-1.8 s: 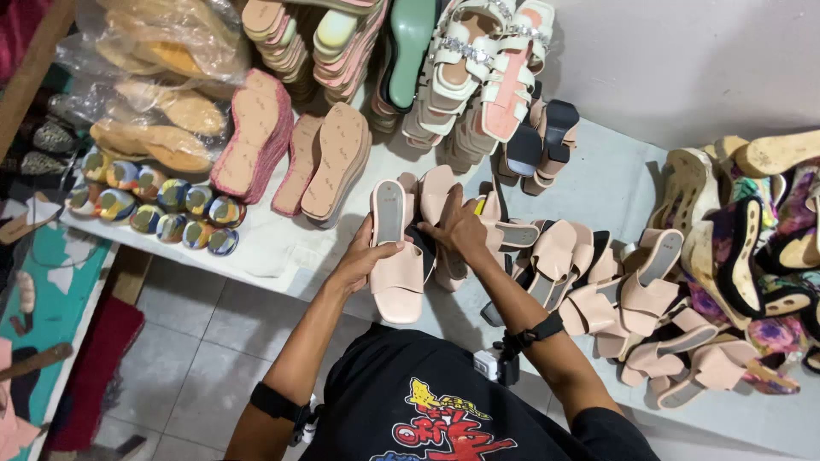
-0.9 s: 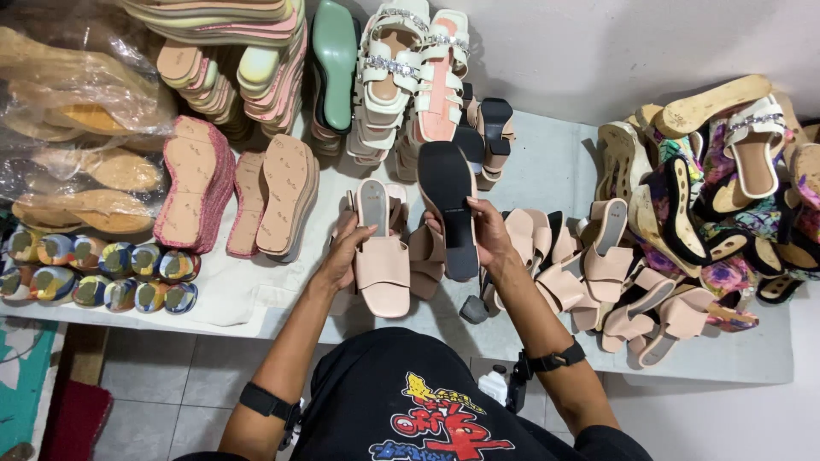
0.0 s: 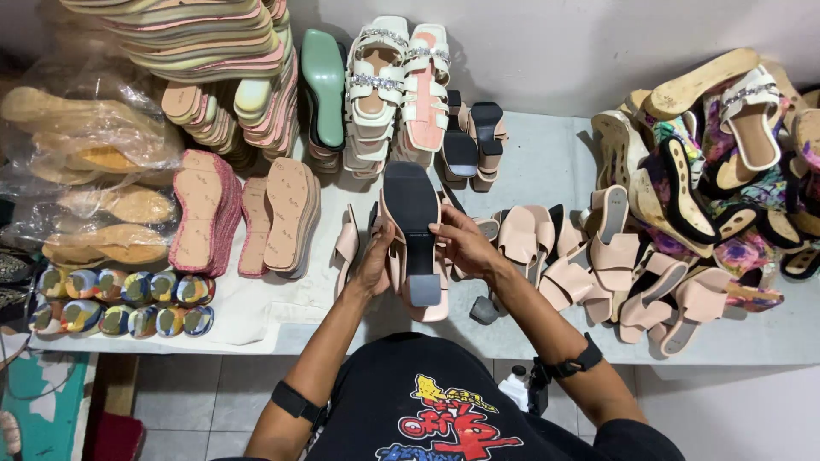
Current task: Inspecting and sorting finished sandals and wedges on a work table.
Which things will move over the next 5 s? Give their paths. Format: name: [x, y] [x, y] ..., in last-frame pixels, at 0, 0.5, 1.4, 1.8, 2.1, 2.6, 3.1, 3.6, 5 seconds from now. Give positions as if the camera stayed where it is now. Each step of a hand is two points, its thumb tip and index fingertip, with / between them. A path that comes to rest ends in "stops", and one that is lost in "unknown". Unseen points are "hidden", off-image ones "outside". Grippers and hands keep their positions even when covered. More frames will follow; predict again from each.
pale pink block-heel sandal: [413, 259] [410, 261] [436, 249] [500, 246] [550, 200] [562, 216] [569, 154] [558, 120] [537, 117]
pale pink block-heel sandal: [415, 230] [413, 236] [439, 223] [514, 225] [568, 187] [592, 204] [587, 157] [569, 118] [547, 106]
left hand: [390, 225]/[414, 223] [405, 233]/[409, 217] [434, 216]/[436, 205] [510, 215]/[509, 206] [507, 169]/[527, 171] [563, 235]/[556, 190] [578, 164]/[568, 167] [572, 120]/[559, 134] [569, 139]/[525, 143]
right hand: [433, 226]/[426, 212] [429, 234]/[425, 215] [462, 232]/[461, 225] [510, 255]/[501, 240] [579, 227]/[580, 196] [593, 203]/[574, 189] [593, 181]/[604, 161] [570, 149]/[569, 138] [540, 133]/[538, 128]

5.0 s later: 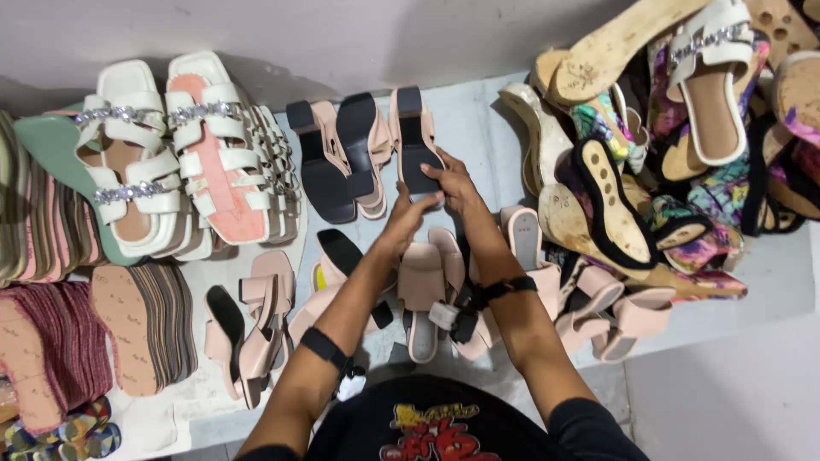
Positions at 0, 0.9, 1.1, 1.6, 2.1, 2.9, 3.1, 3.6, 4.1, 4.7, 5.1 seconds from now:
pale pink block-heel sandal: [415, 141] [410, 166] stops
pale pink block-heel sandal: [225, 339] [225, 339] [225, 339] [230, 329] [239, 322] [220, 378] [199, 398] [197, 372] [247, 338] [287, 349] [289, 368]
pale pink block-heel sandal: [269, 292] [269, 292] [269, 292] [269, 292] [255, 299] [273, 288] [275, 283] [260, 288] [282, 371] [314, 370] [287, 368]
pale pink block-heel sandal: [260, 346] [260, 346] [260, 346] [260, 346] [260, 346] [222, 368] [222, 354] [237, 344] stops
left hand: [438, 199]/[402, 186] [311, 354]/[321, 331] [273, 385]/[283, 362] [185, 405]/[203, 390] [196, 420]/[185, 391] [160, 453]/[184, 437] outside outside/[124, 441] [144, 429]/[189, 395] [171, 440]/[233, 395] outside/[239, 419]
right hand: [422, 167]/[428, 148] [346, 347]/[350, 317] [293, 387]/[290, 355] [232, 397]/[195, 379] [182, 393]/[167, 377] [181, 390]/[147, 384] [185, 383]/[170, 377] [194, 378]/[194, 352] outside outside outside

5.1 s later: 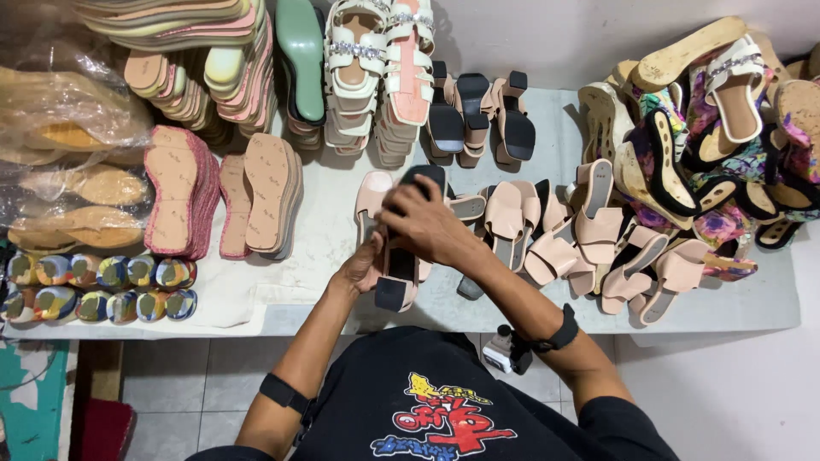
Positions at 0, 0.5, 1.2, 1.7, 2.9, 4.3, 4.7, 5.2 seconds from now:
pale pink block-heel sandal: [400, 246] [411, 236] [416, 197] [394, 205] [417, 198] [568, 136] [572, 122] [549, 154]
pale pink block-heel sandal: [407, 237] [422, 228] [439, 176] [402, 210] [415, 205] [542, 150] [541, 139] [501, 187]
left hand: [374, 235]/[409, 227] [410, 232]/[407, 203] [339, 203]/[378, 180] [392, 202]/[378, 187] [400, 191]/[421, 191] [562, 166]/[545, 153] [563, 145]/[547, 130] [538, 170]/[533, 125]
right hand: [391, 248]/[377, 221] [437, 198]/[452, 178] [494, 193]/[503, 172] [426, 247]/[445, 217] [405, 258]/[444, 198] [571, 162]/[562, 157] [570, 151]/[565, 144] [583, 170]/[578, 128]

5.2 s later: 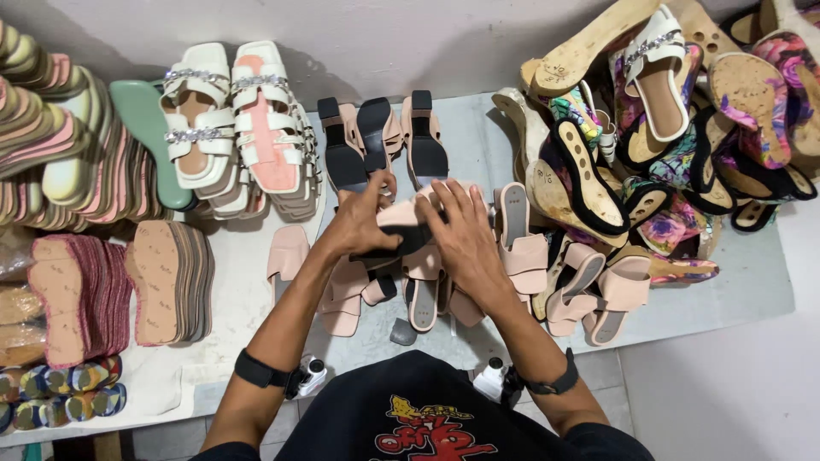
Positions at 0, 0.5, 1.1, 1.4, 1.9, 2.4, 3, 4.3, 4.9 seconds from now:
pale pink block-heel sandal: [402, 224] [400, 255] [457, 191] [459, 142] [471, 124] [470, 119] [467, 124] [460, 132] [460, 132]
pale pink block-heel sandal: [395, 239] [387, 263] [461, 177] [460, 130] [472, 111] [470, 108] [467, 114] [461, 121] [461, 121]
pale pink block-heel sandal: [286, 266] [286, 266] [286, 266] [286, 266] [286, 266] [286, 266] [286, 266] [286, 266] [276, 281]
pale pink block-heel sandal: [335, 265] [335, 265] [335, 265] [335, 265] [335, 265] [335, 265] [335, 265] [349, 260] [334, 282]
left hand: [400, 238]/[388, 186] [363, 277]/[396, 227] [452, 208]/[451, 192] [460, 159]/[459, 147] [469, 135]/[464, 128] [462, 136]/[457, 132] [481, 165]/[462, 157] [325, 269]/[329, 258] [246, 325]/[251, 312]
right hand: [445, 235]/[422, 194] [409, 286]/[411, 241] [463, 201]/[473, 187] [482, 166]/[497, 157] [480, 150]/[481, 153] [478, 142]/[488, 150] [478, 154]/[476, 165] [382, 246]/[383, 227] [346, 277]/[354, 270]

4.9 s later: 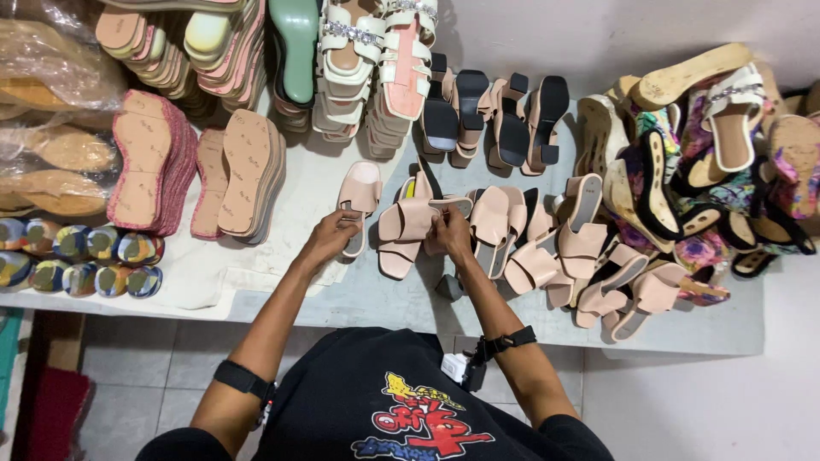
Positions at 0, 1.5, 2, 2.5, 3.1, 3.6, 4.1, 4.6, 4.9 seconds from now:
pale pink block-heel sandal: [423, 218] [360, 225] [370, 206] [367, 206] [383, 216] [388, 221] [386, 206] [394, 206] [395, 201]
pale pink block-heel sandal: [428, 195] [427, 204] [435, 202] [454, 174] [394, 238] [389, 253] [406, 241] [405, 232] [404, 220]
left hand: [359, 226]/[357, 219] [356, 175]/[375, 183] [354, 164]/[382, 170] [343, 163]/[382, 172] [366, 187]/[409, 205] [396, 223]/[410, 223] [401, 203]/[415, 200] [406, 212]/[424, 212] [401, 196]/[426, 195]
right hand: [433, 217]/[438, 213] [416, 202]/[444, 191] [429, 203]/[446, 196] [452, 185]/[473, 160] [400, 249]/[413, 239] [406, 260]/[406, 249] [415, 277]/[425, 242] [416, 270]/[428, 233] [412, 272]/[418, 236]

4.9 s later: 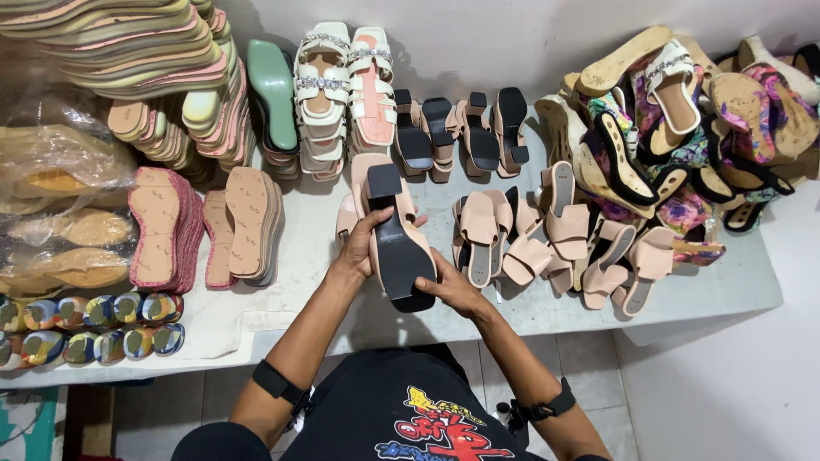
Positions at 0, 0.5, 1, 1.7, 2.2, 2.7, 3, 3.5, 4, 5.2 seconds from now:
pale pink block-heel sandal: [387, 224] [405, 216] [414, 223] [424, 178] [457, 226] [452, 230] [433, 200] [436, 169] [426, 117] [415, 109]
pale pink block-heel sandal: [398, 238] [417, 231] [423, 231] [449, 198] [484, 225] [460, 226] [432, 185] [436, 153] [428, 102] [415, 95]
left hand: [390, 212]/[412, 209] [419, 236]/[402, 197] [426, 230]/[413, 213] [463, 204]/[434, 180] [436, 249]/[430, 218] [459, 272]/[436, 231] [451, 218]/[430, 196] [451, 182]/[417, 165] [443, 138]/[414, 133] [421, 134]/[408, 136]
right hand: [414, 280]/[414, 249] [424, 275]/[421, 254] [434, 261]/[426, 255] [493, 212]/[468, 206] [531, 196]/[493, 182] [471, 188]/[462, 189] [449, 215]/[452, 201] [451, 199]/[450, 182] [443, 148]/[442, 133] [426, 129]/[433, 124]

